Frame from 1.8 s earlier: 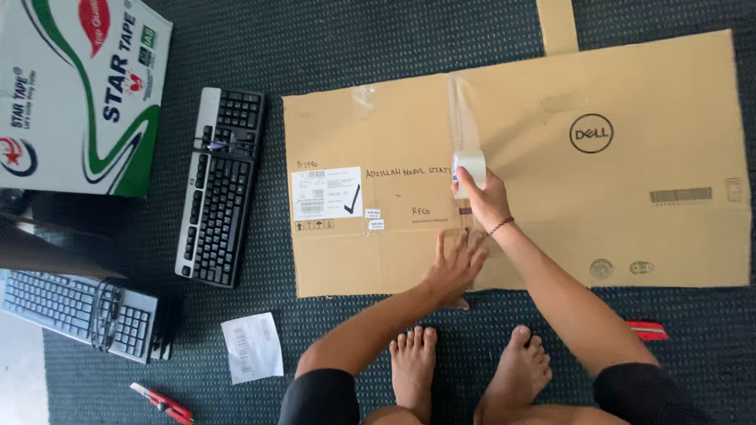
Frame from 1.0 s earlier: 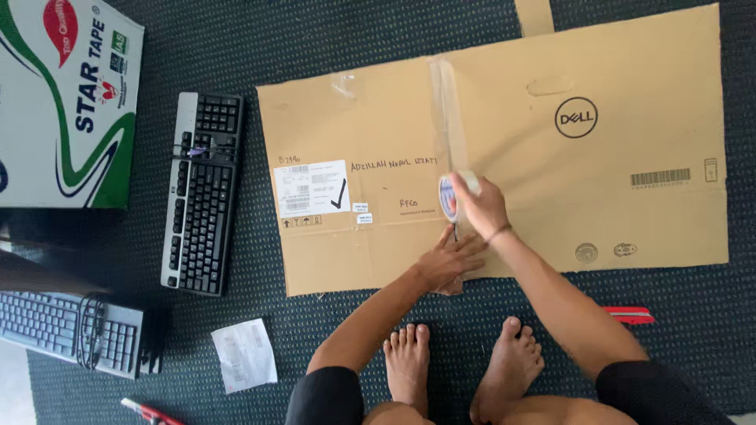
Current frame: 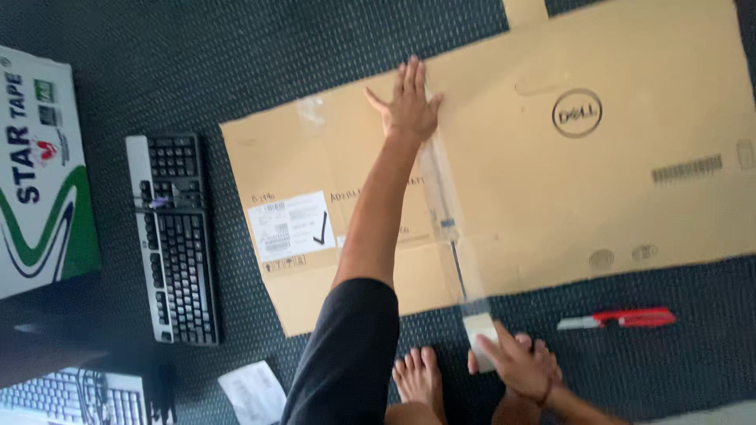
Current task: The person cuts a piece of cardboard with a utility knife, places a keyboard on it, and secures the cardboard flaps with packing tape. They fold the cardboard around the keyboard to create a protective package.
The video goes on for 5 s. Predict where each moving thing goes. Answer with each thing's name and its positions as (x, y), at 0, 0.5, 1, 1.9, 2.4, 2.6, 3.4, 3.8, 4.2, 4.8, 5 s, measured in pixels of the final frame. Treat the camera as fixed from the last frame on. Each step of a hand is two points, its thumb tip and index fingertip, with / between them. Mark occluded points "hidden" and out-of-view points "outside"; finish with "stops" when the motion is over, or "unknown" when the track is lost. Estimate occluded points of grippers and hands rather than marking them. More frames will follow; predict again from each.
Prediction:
flattened Dell cardboard sheet: (496, 175) (496, 175) (496, 175) (496, 175) (496, 175) (496, 175) (485, 172) (485, 186) (515, 247) (434, 183) (461, 158)
roll of clear packing tape: (482, 340) (477, 333) (481, 327) (484, 314) (482, 316) (483, 316) (481, 316) (503, 320) outside (392, 97) (397, 70)
left hand: (440, 93)/(420, 61) (462, 110)/(462, 89) (503, 182)/(472, 125) (521, 229)/(506, 205) (464, 259)/(474, 231) (444, 330)/(453, 268) (449, 310)/(457, 273) (457, 335)/(490, 260) outside (332, 80)/(320, 39) (389, 148)/(368, 92)
right hand: (477, 336)/(469, 332) (478, 325)/(469, 330) (483, 316)/(472, 324) (488, 301)/(474, 304) (486, 297)/(474, 305) (486, 299)/(473, 306) (485, 307)/(472, 304) (501, 323)/(491, 293) outside/(613, 418) (386, 48)/(375, 86) (377, 26)/(378, 57)

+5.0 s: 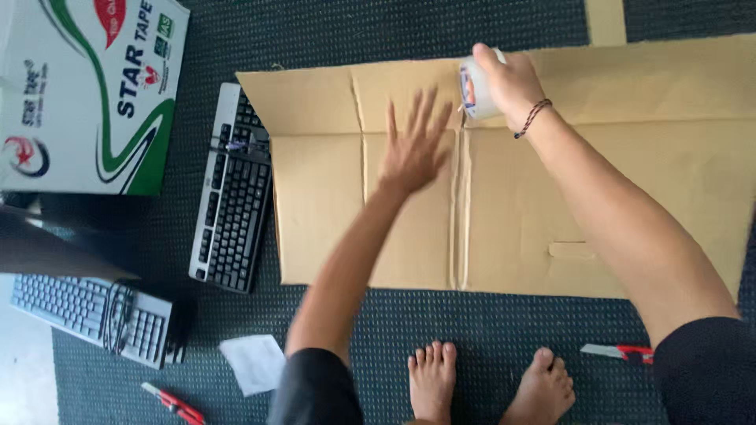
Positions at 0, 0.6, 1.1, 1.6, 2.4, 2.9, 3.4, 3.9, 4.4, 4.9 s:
flattened Dell cardboard sheet: (520, 175) (511, 165) (528, 179) (538, 179) (546, 194) stops
roll of clear packing tape: (482, 85) (470, 75) (461, 113) (476, 154) (516, 331) (515, 329) (516, 332) stops
left hand: (451, 155)/(449, 99) (472, 199)/(456, 133) (483, 201)/(470, 159) (462, 178)/(452, 146) (456, 137)/(438, 123) (460, 129)/(459, 93) (505, 154)/(492, 114) (539, 250)/(545, 215) (511, 311)/(486, 295) (516, 313)/(512, 300)
right hand: (476, 43)/(468, 71) (471, 39)/(458, 61) (463, 93)/(453, 105) (473, 132)/(465, 149) (517, 324)/(509, 325) (513, 323)/(505, 322) (516, 323)/(509, 327) (516, 318)/(508, 320) (525, 311)/(511, 315) (493, 258)/(499, 237)

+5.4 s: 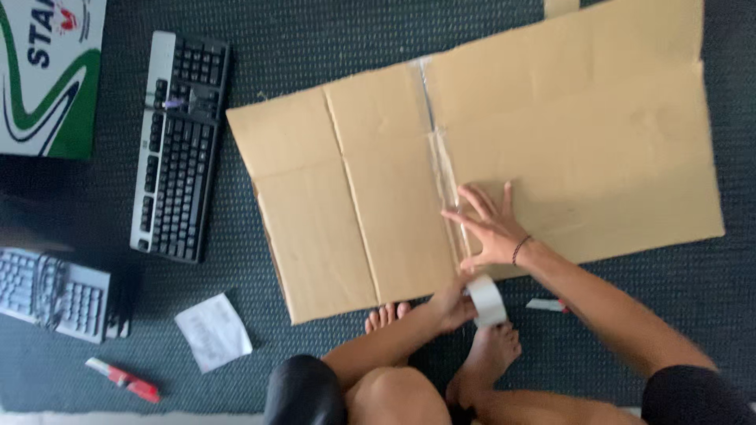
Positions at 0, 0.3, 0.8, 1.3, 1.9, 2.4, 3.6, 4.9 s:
roll of clear packing tape: (486, 301) (469, 313) (476, 281) (476, 280) (481, 288) (479, 292) (474, 295) (424, 312)
red utility knife: (559, 306) (559, 306) (559, 306) (585, 310) (498, 228) (491, 232) (494, 231) (476, 236)
left hand: (474, 275)/(484, 281) (472, 282)/(477, 288) (468, 252)/(479, 253) (465, 249)/(477, 252) (472, 263)/(461, 265) (470, 267)/(459, 268) (467, 271)/(458, 267) (427, 285)/(430, 281)
right hand: (465, 265)/(443, 211) (461, 261)/(446, 210) (460, 248)/(457, 199) (582, 316)/(583, 299) (492, 234)/(486, 230) (484, 242)/(482, 243) (489, 245)/(489, 247) (459, 271)/(454, 217)

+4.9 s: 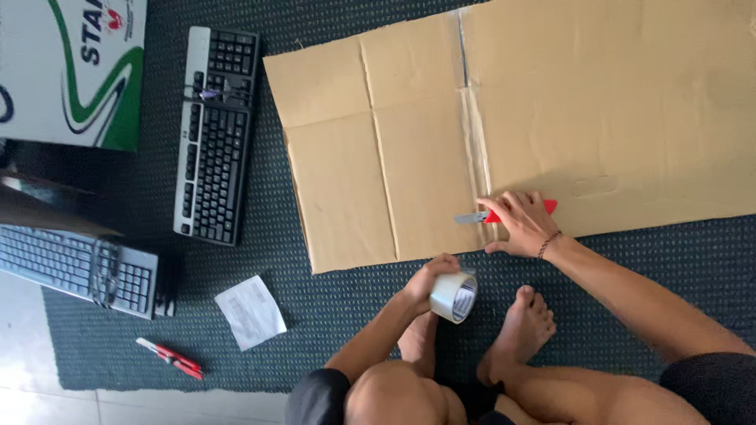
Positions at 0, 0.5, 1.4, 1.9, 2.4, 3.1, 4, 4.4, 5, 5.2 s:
flattened Dell cardboard sheet: (532, 124) (532, 124) (521, 124) (506, 105) (499, 19) (505, 7) (553, 135) (550, 123) (540, 126) (540, 126)
roll of clear packing tape: (452, 295) (379, 260) (325, 278) (282, 291) stops
red utility knife: (506, 213) (660, 240) (697, 298) stops
left hand: (455, 269)/(458, 265) (360, 244)/(358, 242) (326, 281)/(272, 256) (87, 156)/(71, 158) outside outside (284, 239)/(295, 239) (398, 177)/(374, 110) (390, 191)/(377, 112) (391, 183)/(378, 106)
right hand: (488, 254)/(481, 199) (642, 233)/(662, 237) (669, 196)/(666, 186) outside (640, 17)/outside (702, 133)/(657, 139) (622, 219)/(610, 219) (548, 150)/(566, 119) (496, 142)/(498, 80) (463, 164)/(473, 119)

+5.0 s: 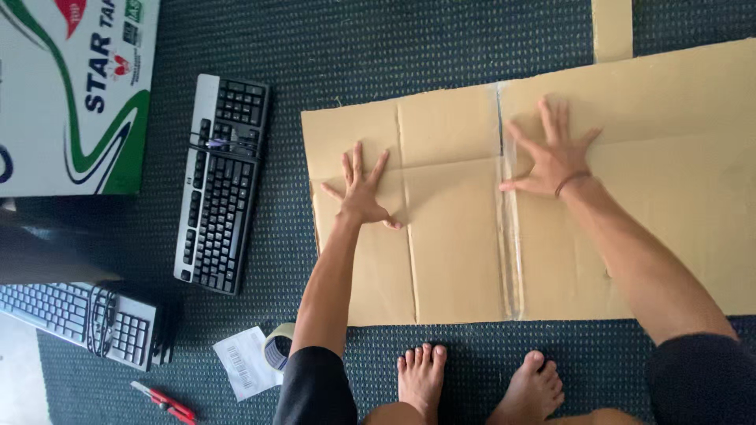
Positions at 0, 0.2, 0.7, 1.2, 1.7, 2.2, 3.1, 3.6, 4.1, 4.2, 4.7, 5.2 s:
black and silver HP keyboard: (222, 184) (222, 184) (222, 184) (218, 189) (232, 193) (214, 205) (468, 201) (455, 198) (453, 201) (455, 200) (456, 197) (456, 208)
left hand: (396, 234)/(385, 154) (397, 227)/(387, 149) (240, 200)/(202, 187) (237, 234)/(185, 229) (250, 237)/(201, 244) (231, 238)/(218, 238) (353, 246)/(310, 234) (355, 251)/(317, 235) (354, 252)/(317, 237) (353, 251)/(316, 235) (352, 246)/(316, 231) (345, 243)/(312, 230)
right hand: (504, 190)/(508, 129) (470, 211)/(482, 166) (452, 218)/(463, 167) (452, 222)/(463, 171) (451, 222)/(462, 172) (448, 216)/(459, 167) (494, 212)/(506, 220) (479, 209)/(496, 204) (475, 214)/(504, 193) (476, 214)/(503, 193) (473, 211)/(501, 192) (437, 251)/(456, 201)

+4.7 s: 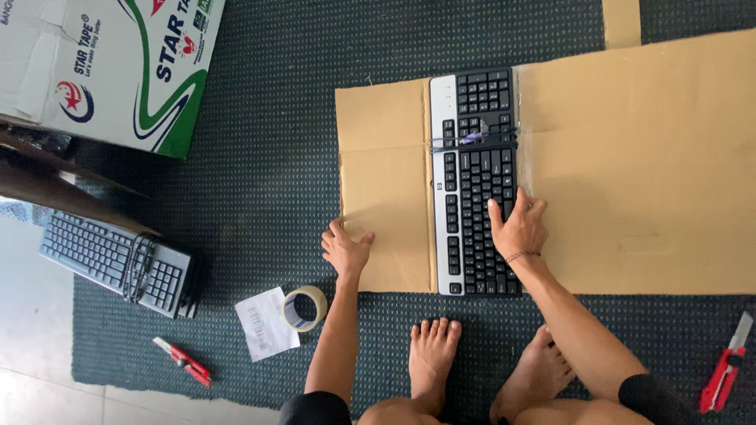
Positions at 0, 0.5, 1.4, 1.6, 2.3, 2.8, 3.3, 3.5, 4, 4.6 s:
flattened Dell cardboard sheet: (576, 175) (576, 174) (604, 176) (605, 179) (588, 181) (556, 178) (625, 163) (632, 164) stops
red utility knife: (726, 366) (726, 366) (726, 366) (716, 366) (536, 181) (478, 191) (545, 163) (493, 145) (469, 129) (469, 125)
black and silver HP keyboard: (476, 182) (476, 188) (476, 188) (476, 188) (476, 188) (473, 189) (565, 180) stops
left hand: (373, 237)/(340, 220) (367, 231)/(336, 218) (428, 220)/(416, 164) (420, 200)/(412, 169) (381, 136)/(389, 145) (333, 164)/(343, 175) (422, 173)/(395, 159) (442, 201)/(426, 147) (452, 215)/(442, 149) (453, 216)/(443, 148)
right hand: (492, 205)/(520, 188) (456, 240)/(476, 192) (629, 289)/(649, 275) (682, 370)/(707, 378) (519, 204)/(518, 180) (452, 229)/(477, 193) (533, 190)/(544, 168) (496, 169)/(501, 135) (475, 153)/(474, 116) (480, 153)/(477, 114)

